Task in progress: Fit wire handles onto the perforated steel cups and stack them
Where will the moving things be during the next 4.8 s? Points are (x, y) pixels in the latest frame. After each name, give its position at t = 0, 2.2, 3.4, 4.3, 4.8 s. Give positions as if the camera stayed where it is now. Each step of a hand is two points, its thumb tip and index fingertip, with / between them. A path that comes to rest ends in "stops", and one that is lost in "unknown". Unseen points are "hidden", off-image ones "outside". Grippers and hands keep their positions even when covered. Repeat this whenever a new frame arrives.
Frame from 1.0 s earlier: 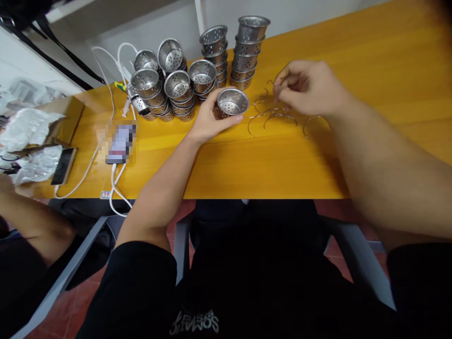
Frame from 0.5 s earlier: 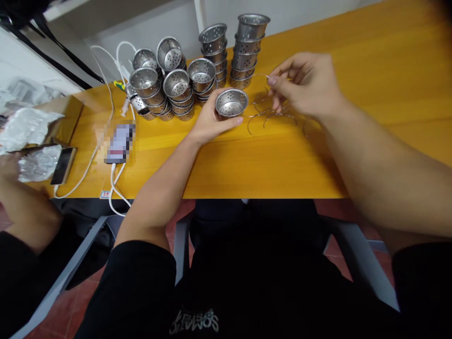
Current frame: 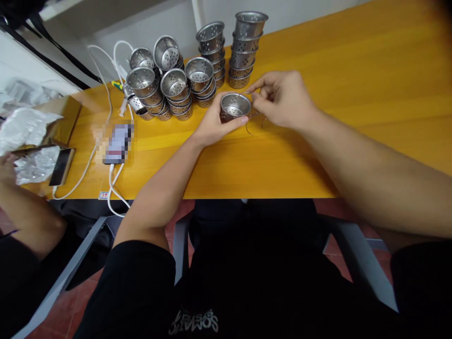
perforated steel cup: (234, 107) (233, 108) (232, 106) (220, 92) (129, 68)
left hand: (244, 122)/(237, 96) (240, 120)/(240, 99) (242, 122)/(236, 94) (233, 110)/(217, 70) (142, 84)/(109, 61)

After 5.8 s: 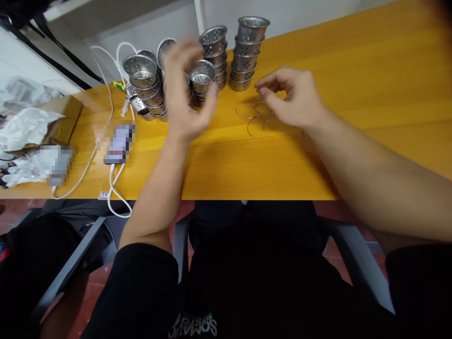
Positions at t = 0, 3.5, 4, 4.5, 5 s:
curved wire handle: hidden (275, 112) (275, 112) (273, 113) (269, 79)
left hand: (215, 88)/(207, 60) (240, 119)/(229, 95) (241, 120)/(230, 96) (241, 122)/(231, 97) (241, 120)/(228, 91)
right hand: (251, 97)/(253, 91) (284, 90)/(288, 83) (279, 115)/(278, 111) (280, 119)/(281, 117) (277, 88)/(276, 92)

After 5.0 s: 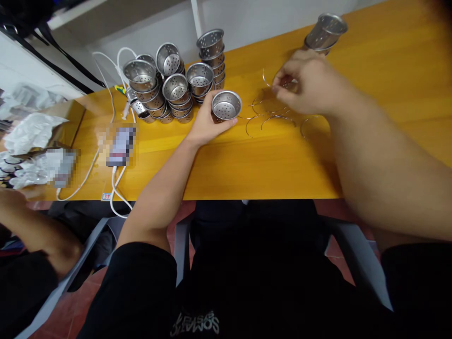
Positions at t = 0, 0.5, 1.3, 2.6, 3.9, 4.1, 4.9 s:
perforated steel cup: (226, 106) (229, 104) (227, 106) (235, 112) (233, 113) (233, 114) (230, 108)
curved wire handle: (266, 80) (254, 86) (255, 83) (244, 104) (239, 112) (239, 112) (232, 107)
left hand: (239, 121)/(226, 93) (231, 123)/(224, 88) (232, 123)/(226, 91) (241, 127)/(237, 98) (243, 131)/(238, 103) (242, 131)/(237, 103) (238, 125)/(231, 93)
right hand: (274, 89)/(273, 93) (257, 91)/(257, 83) (247, 91)/(253, 91) (239, 107)/(241, 107) (238, 123)/(246, 115) (239, 123)/(246, 116) (239, 117)/(233, 111)

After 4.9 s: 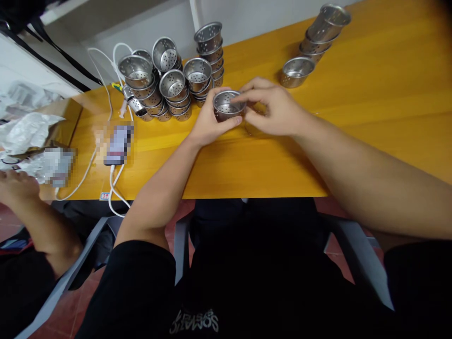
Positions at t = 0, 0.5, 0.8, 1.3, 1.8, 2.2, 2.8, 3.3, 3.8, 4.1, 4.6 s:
perforated steel cup: (229, 105) (228, 107) (227, 109) (228, 113) (225, 113) (226, 115) (229, 112) (222, 97) (155, 43) (233, 88) (230, 107)
curved wire handle: (230, 104) (231, 106) (231, 109) (230, 114) (228, 114) (229, 116) (227, 113) (220, 93) (157, 47) hidden hidden
left hand: (236, 123)/(230, 89) (236, 124)/(228, 91) (236, 125)/(228, 93) (233, 127)/(228, 101) (233, 130)/(227, 103) (234, 132)/(228, 106) (234, 131)/(232, 100) (231, 117)/(221, 78) (202, 80)/(188, 19) (238, 106)/(221, 59) (236, 123)/(225, 94)
right hand: (238, 114)/(231, 108) (237, 115)/(227, 110) (238, 120)/(229, 114) (239, 126)/(232, 122) (237, 129)/(233, 123) (238, 129)/(235, 127) (236, 129)/(225, 120) (246, 97)/(243, 74) (242, 98)/(240, 90) (241, 105)/(240, 75) (236, 118)/(233, 100)

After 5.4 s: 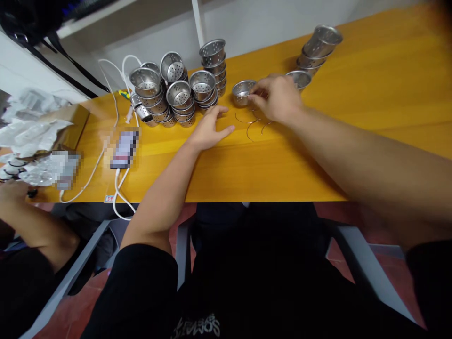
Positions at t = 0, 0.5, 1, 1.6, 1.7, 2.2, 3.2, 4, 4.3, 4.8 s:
perforated steel cup: (244, 94) (228, 99) (230, 95) stops
perforated steel cup: (299, 81) (299, 81) (289, 84) (231, 114) (230, 114) (229, 114) (231, 113) (236, 112) stops
curved wire handle: hidden hidden hidden hidden hidden (271, 123) (259, 92) (246, 99) stops
left hand: (231, 130)/(228, 112) (230, 131)/(228, 115) (231, 131)/(229, 116) (242, 129)/(233, 100) (242, 126)/(230, 99) (234, 129)/(226, 100) (236, 128)/(228, 101) (239, 127)/(233, 101) (242, 131)/(235, 100) (238, 128)/(235, 98)
right hand: (248, 98)/(249, 97) (236, 104)/(235, 99) (282, 90)/(285, 87) (243, 123)/(239, 119) (257, 114)/(248, 103) (281, 118)/(278, 119) (255, 95)/(259, 95) (239, 98)/(241, 102) (236, 104)/(240, 105) (238, 101)/(243, 103)

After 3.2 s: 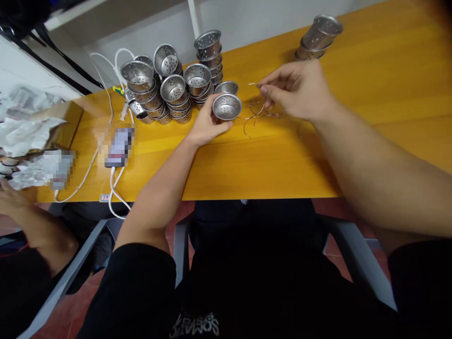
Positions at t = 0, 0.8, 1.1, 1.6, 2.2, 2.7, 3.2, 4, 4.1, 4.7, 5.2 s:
perforated steel cup: (227, 108) (232, 107) (232, 109) (233, 106) (233, 110) (232, 106) (235, 108) (238, 115) (238, 115) (233, 114) (231, 114)
curved wire handle: (256, 87) (242, 94) (241, 97) (241, 94) (239, 97) (239, 94) (242, 96) (243, 109) (242, 110) (239, 112) (236, 113)
left hand: (233, 125)/(225, 96) (236, 123)/(230, 96) (239, 127)/(231, 95) (235, 124)/(232, 94) (239, 127)/(232, 94) (235, 127)/(232, 93) (234, 127)/(233, 97) (243, 138)/(240, 100) (246, 136)/(241, 101) (244, 134)/(240, 105) (243, 131)/(238, 102)
right hand: (252, 89)/(256, 89) (235, 93)/(238, 97) (232, 99)/(237, 101) (234, 95)/(240, 98) (235, 99)/(240, 102) (233, 100)/(241, 99) (235, 102)/(243, 100) (233, 109)/(241, 104) (233, 110)/(239, 105) (249, 122)/(248, 112) (243, 118)/(242, 109)

